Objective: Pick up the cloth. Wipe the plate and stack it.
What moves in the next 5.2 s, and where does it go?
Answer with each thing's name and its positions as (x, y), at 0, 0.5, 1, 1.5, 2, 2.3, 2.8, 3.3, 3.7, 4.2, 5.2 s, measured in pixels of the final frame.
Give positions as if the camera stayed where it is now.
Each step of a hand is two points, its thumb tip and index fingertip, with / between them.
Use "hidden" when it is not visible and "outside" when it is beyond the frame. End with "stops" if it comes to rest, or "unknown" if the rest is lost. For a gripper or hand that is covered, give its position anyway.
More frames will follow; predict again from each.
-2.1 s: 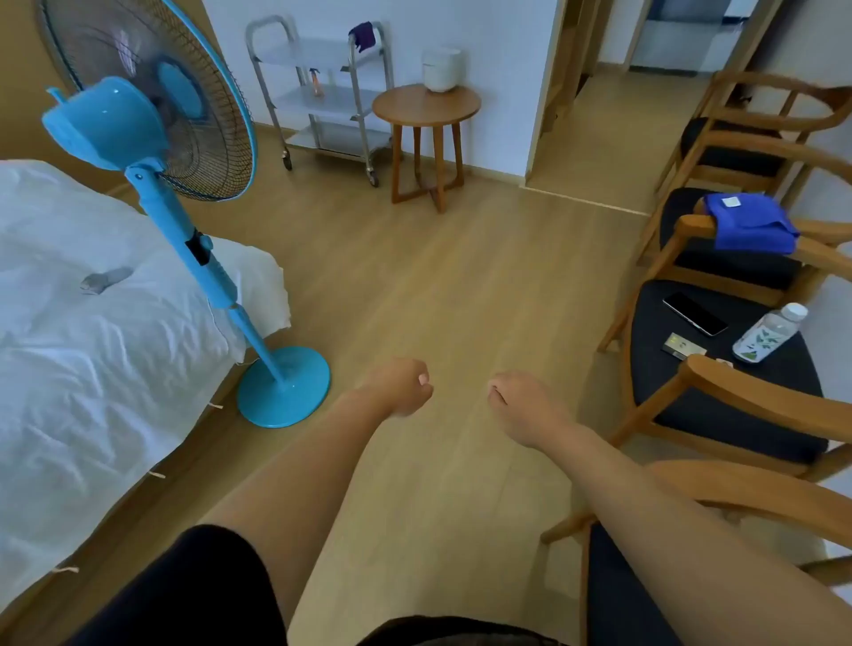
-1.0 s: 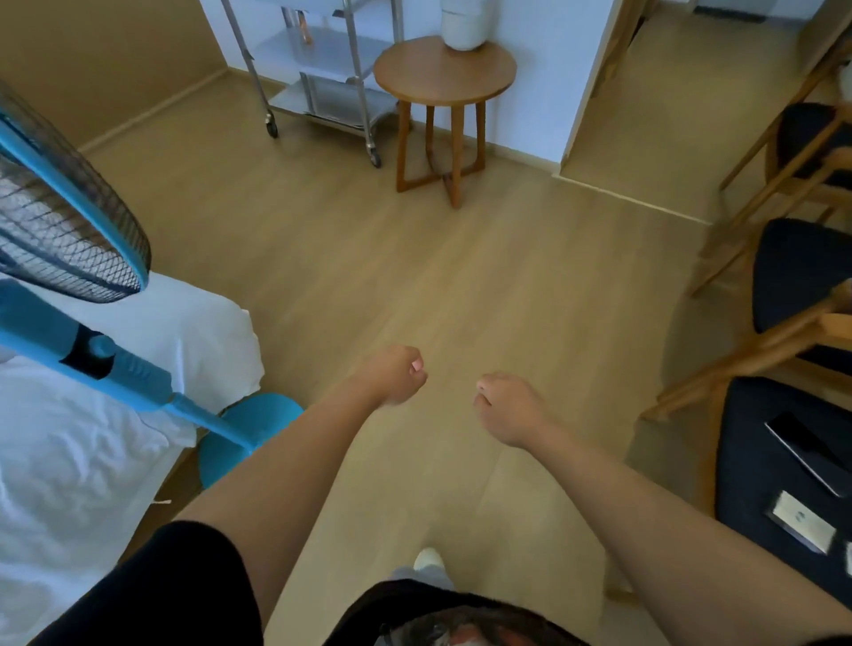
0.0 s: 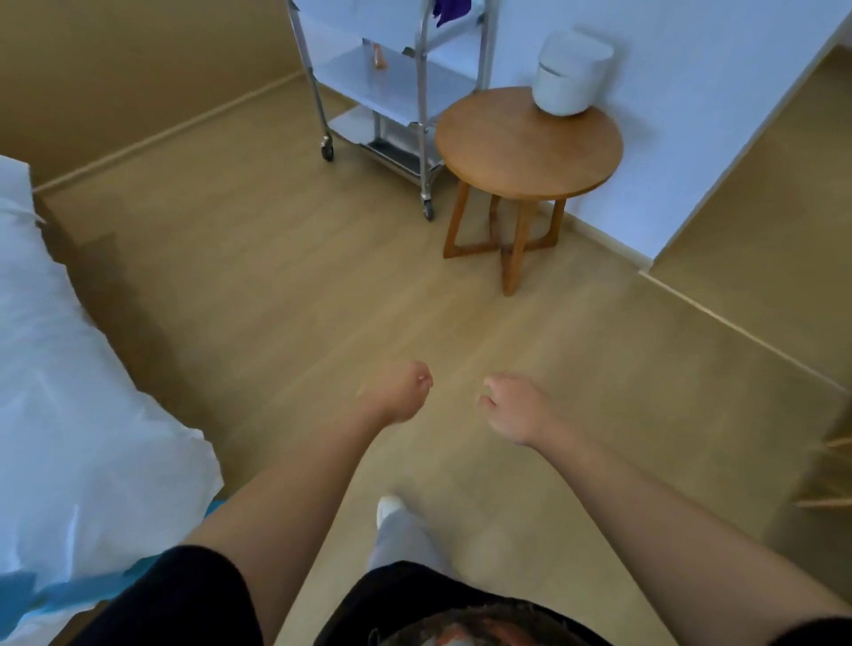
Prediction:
purple cloth: (451, 11) (451, 11) (451, 11) (451, 11) (451, 11) (451, 11) (456, 3) outside outside (538, 36) (573, 71)
left hand: (423, 377)/(425, 384) (372, 210)/(373, 220) (364, 131)/(365, 143) (385, 43)/(388, 55) outside outside outside/(444, 9) outside outside (532, 8)/(528, 12) (551, 48)/(543, 52)
right hand: (481, 389)/(490, 385) (408, 221)/(418, 227) (396, 139)/(404, 148) (412, 67)/(416, 75) (429, 28)/(431, 35) (437, 19)/(445, 25) (445, 7)/(445, 18) (450, 2)/(448, 18) outside outside/(541, 18) (583, 40)/(578, 53)

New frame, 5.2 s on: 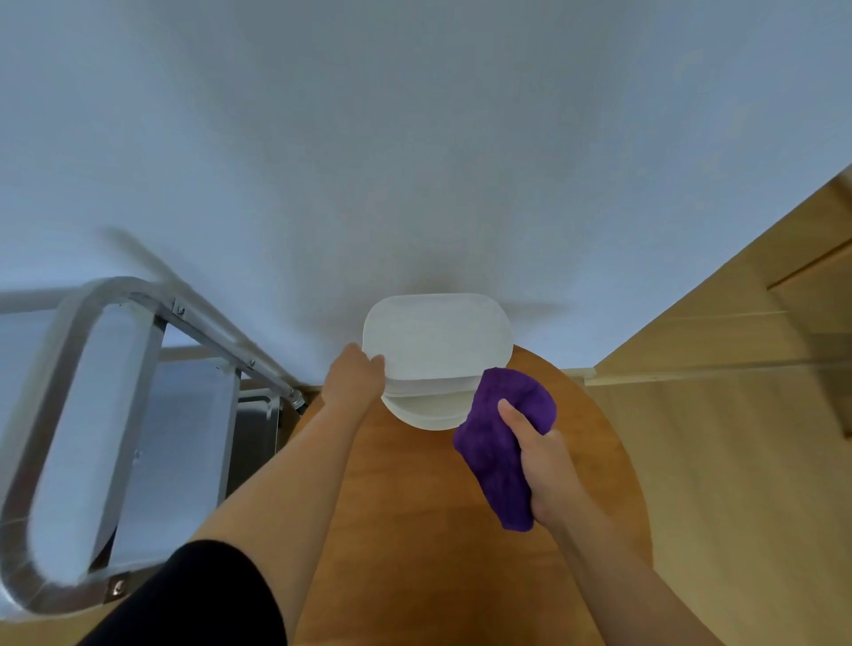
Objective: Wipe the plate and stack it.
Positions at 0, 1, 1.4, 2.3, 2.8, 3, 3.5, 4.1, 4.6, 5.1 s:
purple cloth: (502, 440) (561, 515) (685, 506) (464, 545) outside (525, 588) (432, 582) (481, 639) outside (518, 582)
white oblong plate: (437, 336) (435, 446) (423, 531) (439, 590) (425, 538) (466, 566) (464, 635) (415, 536) (424, 532) (397, 627)
left hand: (376, 354)/(364, 361) (329, 452)/(343, 439) (278, 491)/(357, 464) (287, 497)/(373, 457) (288, 510)/(366, 458) (335, 524)/(401, 474) (246, 561)/(357, 482) (253, 419)/(332, 435) (360, 494)/(395, 518) (327, 575)/(380, 574)
right hand: (495, 401)/(490, 411) (538, 480)/(545, 468) (636, 488)/(665, 464) (454, 633)/(409, 523) outside/(406, 550) (430, 558)/(487, 474) (275, 611)/(286, 479) outside outside/(369, 635) (513, 613)/(475, 571)

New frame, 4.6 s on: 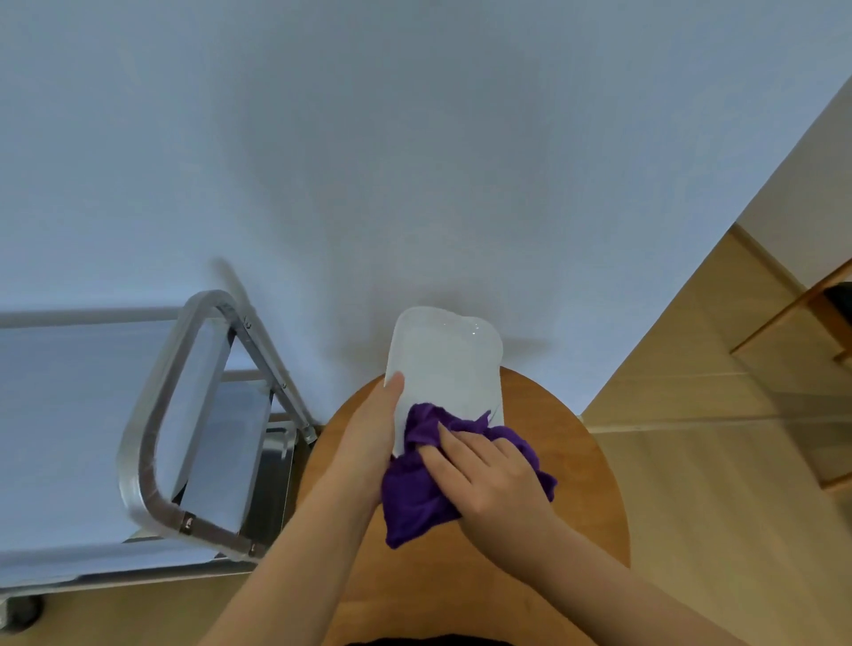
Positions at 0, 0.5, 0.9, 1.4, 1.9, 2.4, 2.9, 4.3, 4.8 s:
purple cloth: (446, 469) (505, 442) (498, 468) (563, 376) (475, 399) (540, 358) (531, 370) (516, 424) (484, 349)
white oblong plate: (446, 406) (429, 463) (426, 371) (411, 411) (438, 469) (461, 387) (472, 376) (440, 375) (447, 409)
left hand: (410, 373)/(429, 396) (399, 389)/(423, 412) (346, 331)/(409, 346) (412, 439)/(419, 379) (429, 474)/(471, 415) (461, 384)/(459, 347) (426, 334)/(464, 352) (391, 323)/(410, 333) (409, 331)/(439, 345)
right hand: (422, 486)/(417, 441) (503, 474)/(478, 419) (449, 463)/(445, 420) (534, 363)/(519, 376) (442, 390)/(449, 371) (523, 310)/(527, 330) (523, 315)/(563, 292) (475, 371)/(472, 372) (442, 376)/(452, 307)

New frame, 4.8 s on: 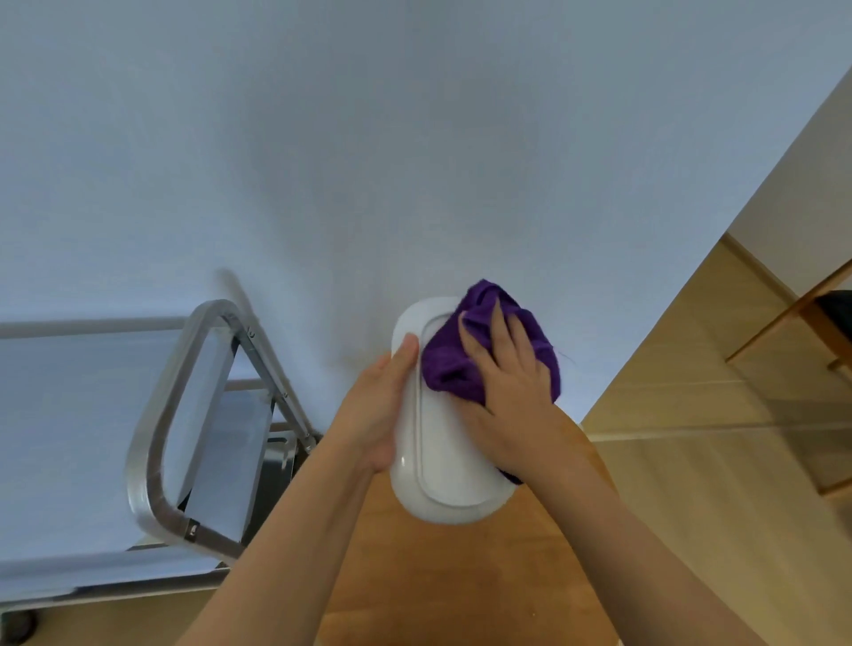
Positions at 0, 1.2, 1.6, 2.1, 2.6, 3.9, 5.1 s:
purple cloth: (487, 353) (468, 544) (456, 531) (472, 468) (492, 382) (541, 444) (439, 482)
white oblong plate: (453, 410) (402, 528) (382, 509) (391, 496) stops
white oblong plate: (449, 350) (449, 350) (449, 350) (449, 350) (445, 356) (446, 472) (466, 480)
left hand: (415, 336)/(443, 350) (355, 553)/(349, 554) (338, 534)/(334, 536) (384, 413)/(384, 428) (398, 364)/(395, 378) (375, 436)/(392, 441) (387, 445)/(415, 466)
right hand: (446, 379)/(455, 313) (448, 526)/(452, 519) (442, 508)/(451, 506) (456, 458)/(465, 455) (478, 373)/(487, 371) (541, 419)/(536, 436) (411, 535)/(401, 512)

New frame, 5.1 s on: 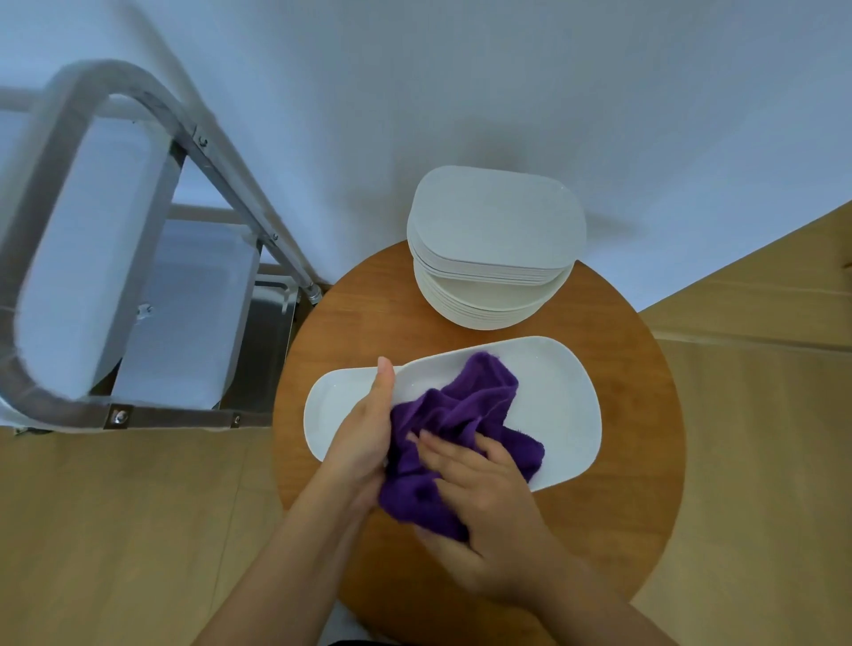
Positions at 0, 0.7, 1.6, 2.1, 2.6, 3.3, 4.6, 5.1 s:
purple cloth: (457, 433) (563, 410) (485, 436) (489, 461) (558, 431) (516, 410) (505, 435) (604, 473)
white oblong plate: (495, 416) (470, 404) (481, 446) (480, 488) (445, 408) (467, 374) (465, 320) (461, 439)
left hand: (385, 355)/(424, 389) (384, 315)/(414, 340) (434, 339)/(461, 371) (444, 338)/(435, 405) (375, 296)/(396, 333) (344, 312)/(377, 313) (394, 310)/(399, 303) (436, 480)/(446, 346)
right hand: (400, 513)/(392, 465) (540, 488)/(534, 455) (422, 387)/(440, 330) (407, 403)/(421, 369) (497, 381)/(486, 373) (550, 350)/(546, 346) (521, 384)/(515, 374) (547, 401)/(537, 412)

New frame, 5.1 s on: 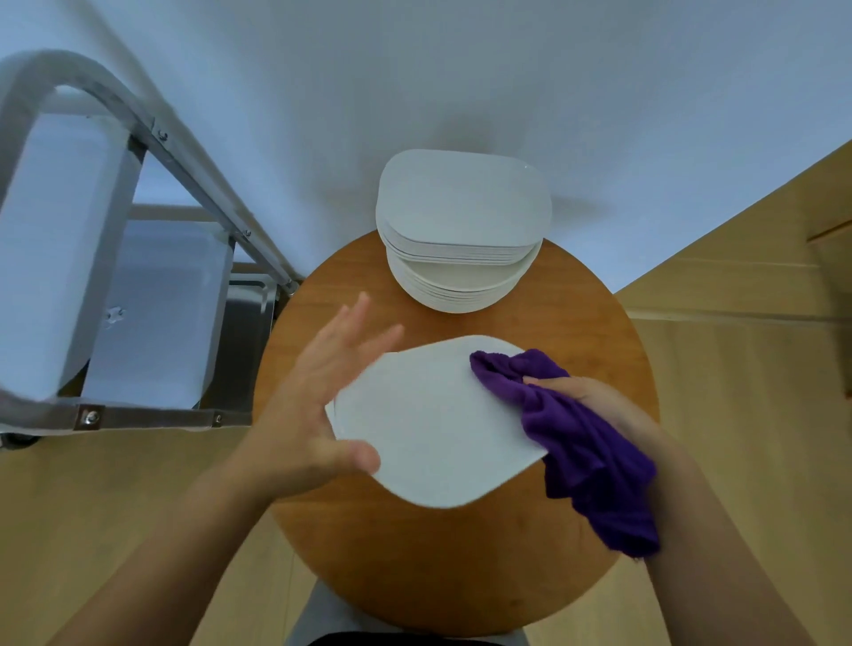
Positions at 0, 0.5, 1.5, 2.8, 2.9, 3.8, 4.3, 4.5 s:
purple cloth: (575, 440) (535, 393) (504, 357) (449, 425) (459, 438) (439, 406) (446, 390) (446, 382)
white oblong plate: (439, 420) (437, 365) (427, 357) (388, 381) (394, 396) (358, 412) (359, 402) (365, 402)
left hand: (399, 445)/(411, 321) (416, 372)/(394, 351) (367, 318)/(394, 342) (437, 420)/(421, 384) (378, 385)/(351, 358) (286, 418)/(288, 434) (291, 407)/(297, 418) (306, 370)/(295, 361)
right hand: (518, 375)/(509, 386) (568, 350)/(551, 349) (485, 344)/(496, 325) (424, 379)/(431, 358) (444, 383)/(447, 366) (424, 402)/(430, 398) (427, 390)/(441, 379) (429, 380)/(439, 371)

